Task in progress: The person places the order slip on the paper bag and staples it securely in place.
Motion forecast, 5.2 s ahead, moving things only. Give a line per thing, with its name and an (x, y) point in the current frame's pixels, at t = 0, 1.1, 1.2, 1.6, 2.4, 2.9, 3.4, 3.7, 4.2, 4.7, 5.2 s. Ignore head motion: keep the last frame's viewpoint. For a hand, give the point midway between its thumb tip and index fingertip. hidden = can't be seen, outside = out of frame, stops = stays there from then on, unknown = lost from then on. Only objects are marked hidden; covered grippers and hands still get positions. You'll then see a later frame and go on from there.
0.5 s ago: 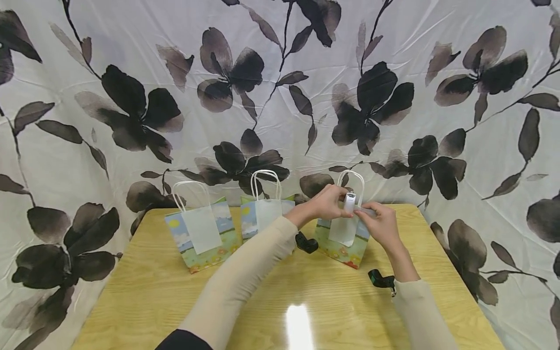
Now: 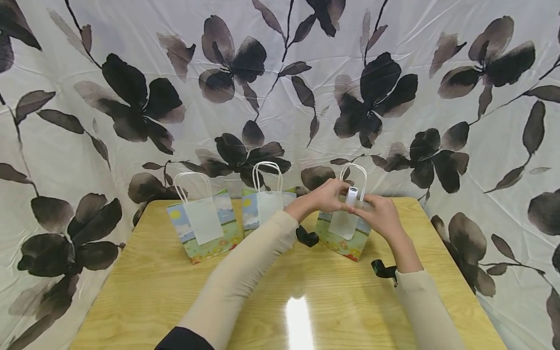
small white stapler: (352, 196) (349, 195) (349, 194) (346, 194) (346, 202) (343, 196) (302, 241) (259, 275) (221, 294) (195, 289) (188, 289)
landscape-print paper bag with order slip: (345, 229) (342, 226) (342, 226) (339, 227) (335, 240) (335, 239) (340, 228) stops
left hand: (345, 205) (342, 202) (341, 201) (338, 199) (336, 209) (336, 201) (301, 243) (258, 272) (219, 289) (193, 282) (186, 279)
right hand: (344, 206) (341, 207) (340, 206) (338, 207) (336, 214) (339, 207) (344, 203) stops

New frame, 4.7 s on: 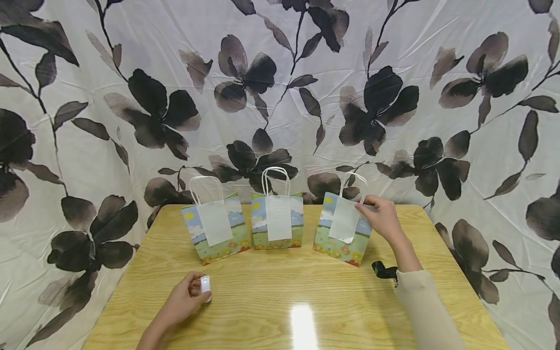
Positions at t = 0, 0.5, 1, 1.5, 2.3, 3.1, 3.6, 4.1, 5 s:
small white stapler: (206, 288) (199, 288) (195, 288) stops
left hand: (203, 282) (197, 278) (189, 280) (192, 269) (295, 268) (315, 240) (316, 239) (317, 240) (317, 235)
right hand: (348, 206) (349, 208) (349, 207) (350, 207) (350, 207) (354, 208) (362, 233) (361, 244) (362, 240)

